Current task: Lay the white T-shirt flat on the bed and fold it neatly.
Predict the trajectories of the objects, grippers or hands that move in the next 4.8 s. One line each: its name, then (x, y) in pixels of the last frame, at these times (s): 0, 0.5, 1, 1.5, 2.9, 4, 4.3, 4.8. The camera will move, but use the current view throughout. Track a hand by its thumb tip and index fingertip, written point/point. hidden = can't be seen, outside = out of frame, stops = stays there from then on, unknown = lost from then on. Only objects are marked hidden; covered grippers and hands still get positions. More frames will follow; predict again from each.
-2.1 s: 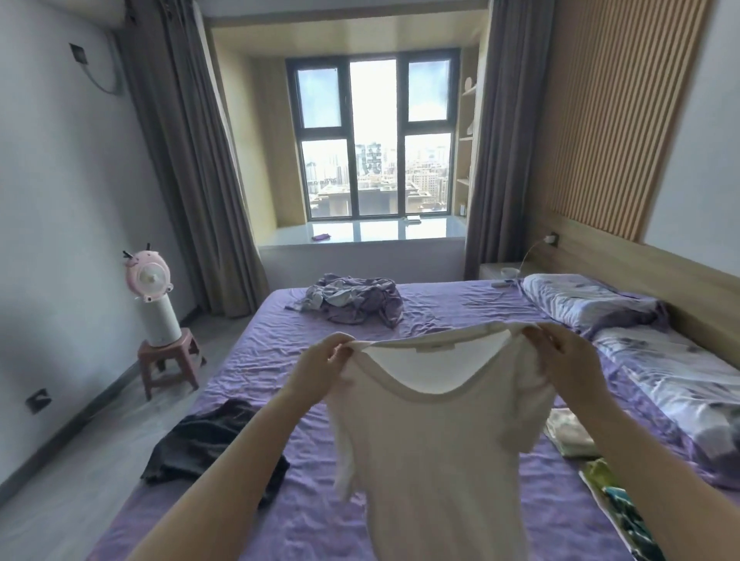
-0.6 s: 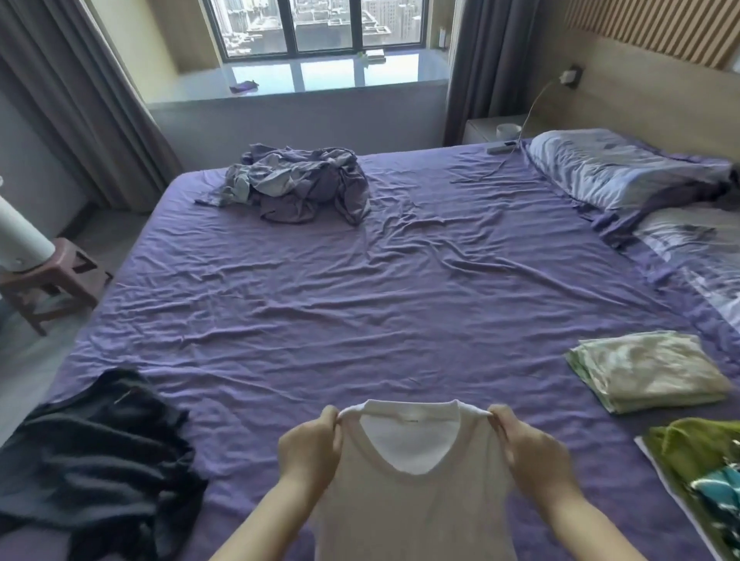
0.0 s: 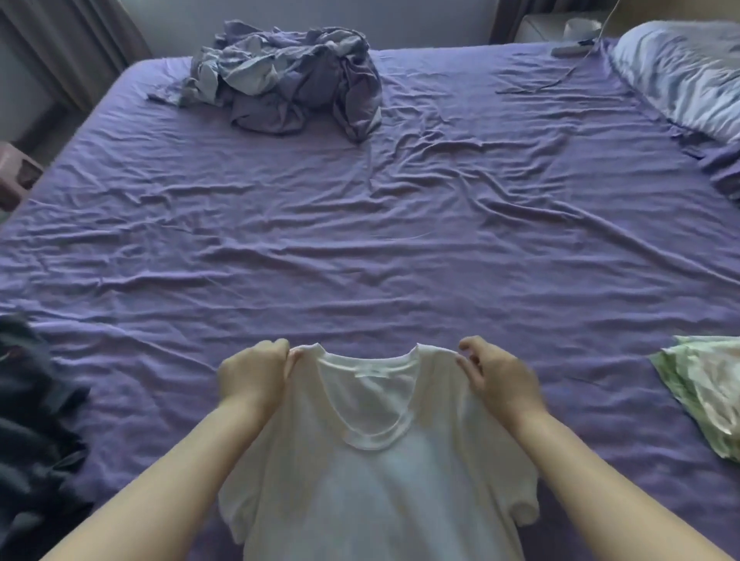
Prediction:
white T-shirt: (379, 486) (386, 508) (394, 519) (362, 520) (389, 540) outside stops
left hand: (298, 341)/(280, 356) (453, 389)/(464, 367) (477, 415)/(459, 359) (540, 494)/(519, 431) (237, 441)/(225, 448) outside outside outside
right hand: (458, 349)/(462, 345) (494, 418)/(493, 399) (547, 419)/(558, 404) (564, 450)/(566, 406) (257, 476)/(263, 411) outside outside outside

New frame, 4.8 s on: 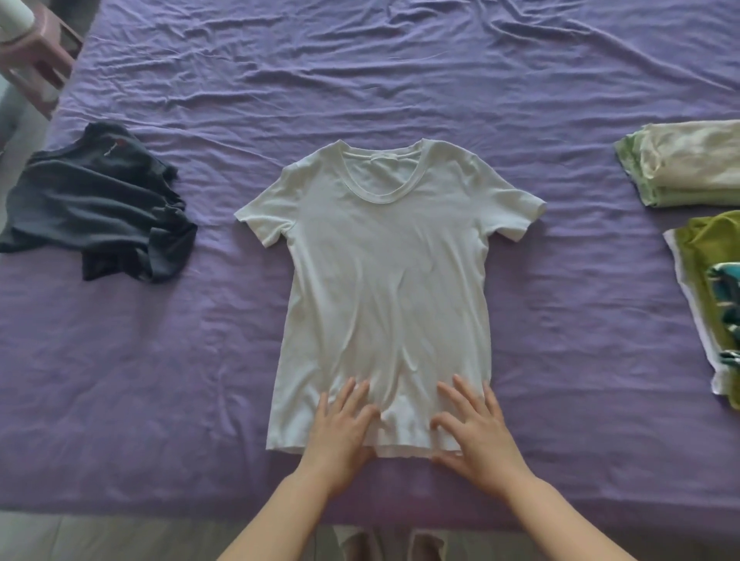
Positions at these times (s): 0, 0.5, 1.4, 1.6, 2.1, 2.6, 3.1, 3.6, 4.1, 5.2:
white T-shirt: (387, 295) (385, 300) (389, 295) (382, 300) (376, 302) (377, 300) (371, 307) (358, 298) (358, 298) (374, 259)
left hand: (372, 442)/(380, 409) (350, 487)/(352, 474) (283, 427)/(284, 397) (246, 439)/(268, 406) (361, 426)/(379, 404) (454, 431)/(466, 403) (473, 445)/(485, 412) (451, 319)/(456, 265) (479, 234)/(480, 201) (447, 221)/(439, 181)
right hand: (435, 465)/(440, 437) (452, 471)/(453, 465) (362, 466)/(360, 428) (327, 495)/(324, 452) (423, 428)/(417, 416) (475, 421)/(488, 387) (532, 440)/(528, 394) (465, 340)/(470, 317) (515, 222)/(543, 204) (444, 209)/(453, 181)

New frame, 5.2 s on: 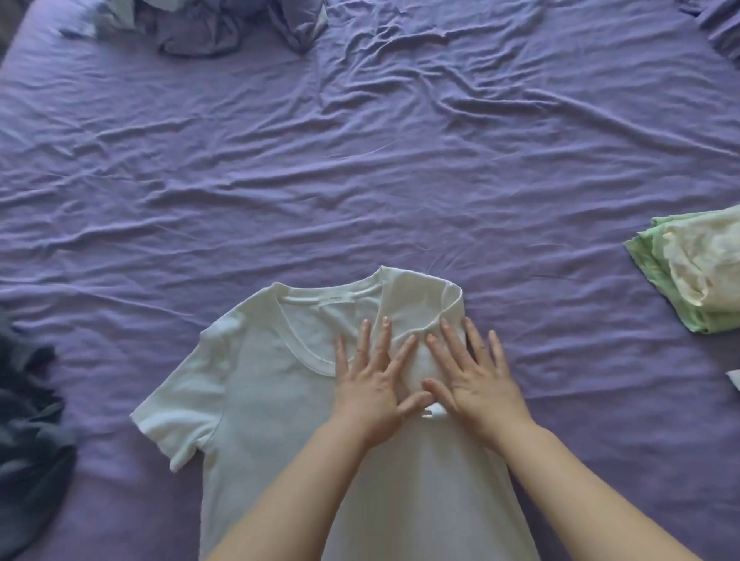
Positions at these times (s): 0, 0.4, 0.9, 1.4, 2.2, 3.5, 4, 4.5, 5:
white T-shirt: (341, 434) (358, 452) (357, 446) (315, 476) (355, 536) (343, 508) (321, 437) (322, 389) (334, 379)
left hand: (432, 391)/(412, 328) (364, 390)/(347, 338) (173, 408)/(156, 383) (216, 362)/(227, 357) outside/(328, 517) (286, 540)/(267, 538) (247, 336)/(255, 333) (259, 303)/(261, 308) (275, 291)/(269, 280)
right hand: (426, 374)/(431, 325) (399, 398)/(420, 346) (216, 428)/(225, 370) (259, 413)/(280, 362) outside/(360, 523) (416, 516)/(400, 483) (384, 328)/(382, 327) (379, 284)/(378, 292) (382, 273)/(386, 266)

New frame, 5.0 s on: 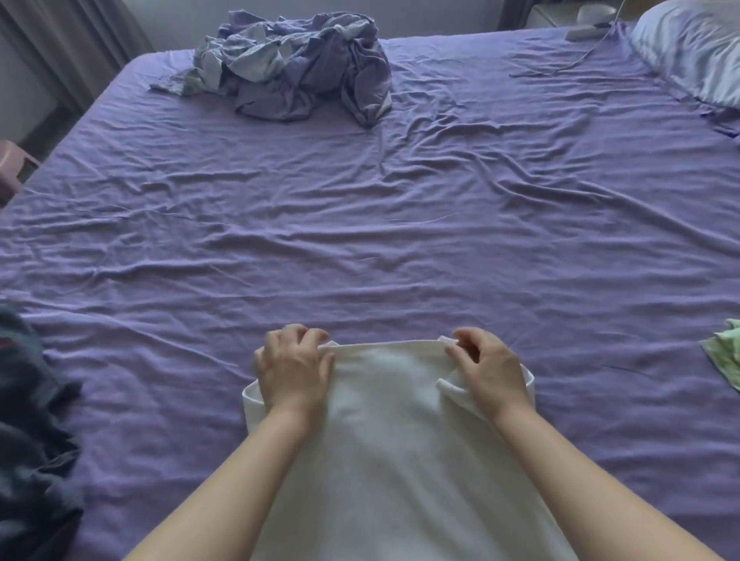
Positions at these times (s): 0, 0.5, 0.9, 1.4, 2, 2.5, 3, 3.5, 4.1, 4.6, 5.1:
white T-shirt: (395, 463) (406, 469) (401, 474) (401, 474) (401, 474) (399, 482) (345, 501) (288, 502) (298, 490) (320, 553) hidden
left hand: (330, 350)/(325, 338) (470, 428)/(471, 411) (475, 424)/(459, 372) (316, 432)/(308, 391) outside/(480, 527) outside outside outside (284, 490)/(242, 469) (278, 499)/(292, 488) outside
right hand: (447, 345)/(450, 338) (523, 374)/(520, 372) (498, 415)/(500, 383) (325, 448)/(324, 396) (494, 425)/(484, 384) (512, 409)/(521, 378) (400, 390)/(396, 339) (243, 420)/(260, 362) (346, 457)/(388, 405) (382, 478)/(392, 469) outside

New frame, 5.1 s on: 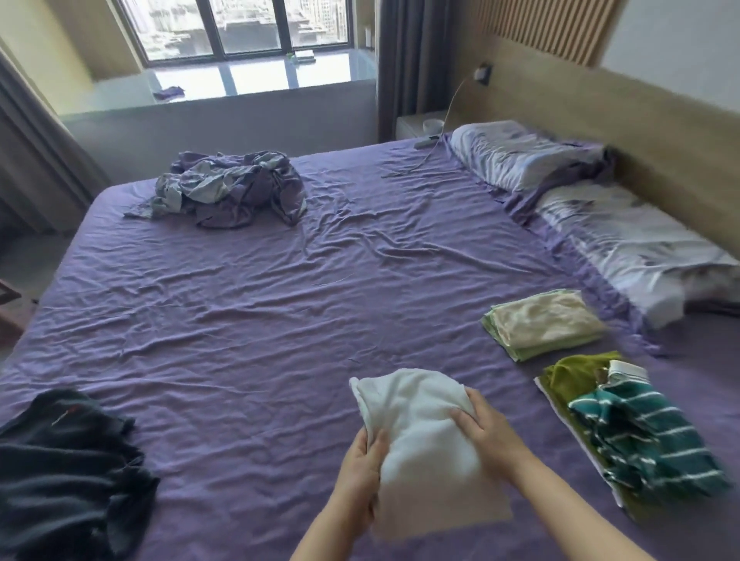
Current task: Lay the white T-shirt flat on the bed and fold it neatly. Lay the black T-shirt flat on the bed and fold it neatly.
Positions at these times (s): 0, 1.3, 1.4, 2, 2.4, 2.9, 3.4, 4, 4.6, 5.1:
white T-shirt: (428, 451) (721, 395) (694, 402) (675, 412) (670, 395) (626, 401) stops
left hand: (388, 435)/(397, 425) (649, 393)/(642, 381) (649, 406)/(613, 389) (668, 425)/(589, 395) (623, 395)/(604, 374) (622, 435)/(599, 397) (601, 510)/(569, 487) outside outside outside
right hand: (450, 411)/(450, 394) (705, 372)/(696, 345) (686, 390)/(685, 358) (680, 404)/(670, 382) (680, 378)/(657, 350) (657, 432)/(634, 399) (636, 479)/(616, 459) outside outside (51, 549)/(69, 530)

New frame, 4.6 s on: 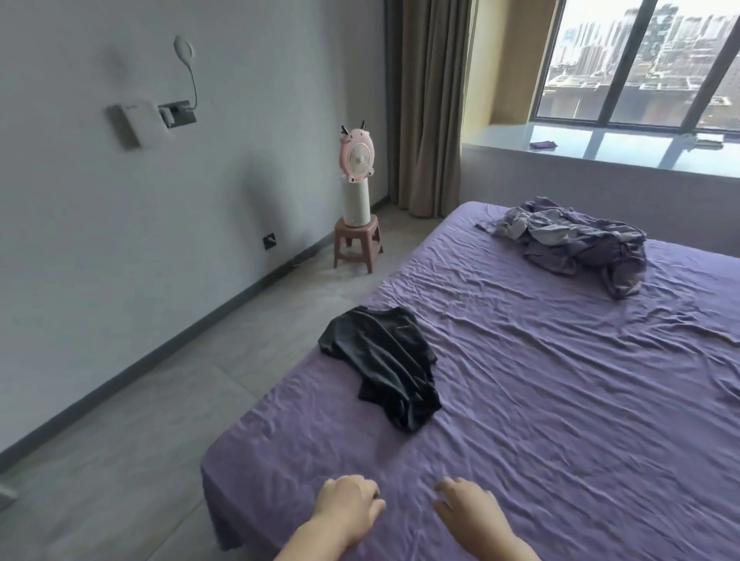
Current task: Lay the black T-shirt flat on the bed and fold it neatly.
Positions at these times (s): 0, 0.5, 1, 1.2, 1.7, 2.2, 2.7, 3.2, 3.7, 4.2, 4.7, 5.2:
black T-shirt: (384, 361) (384, 361) (384, 361) (371, 350) (404, 390) (406, 409) (426, 386) (470, 369) (477, 462) outside outside hidden
left hand: (385, 495)/(378, 489) (385, 392)/(383, 393) (423, 341)/(437, 332) (416, 342)/(423, 342) (446, 414)/(458, 418) (401, 353)/(406, 334) (409, 326)/(403, 326) (458, 259)/(461, 263) (484, 338)/(526, 337) (446, 538)/(464, 546) (455, 543)/(455, 543) outside
right hand: (433, 495)/(435, 482) (412, 395)/(415, 392) (408, 378)/(437, 375) (417, 376)/(425, 376) (450, 431)/(456, 433) (436, 390)/(449, 389) (451, 361)/(457, 356) (538, 307)/(535, 305) (679, 394)/(610, 315) outside unknown

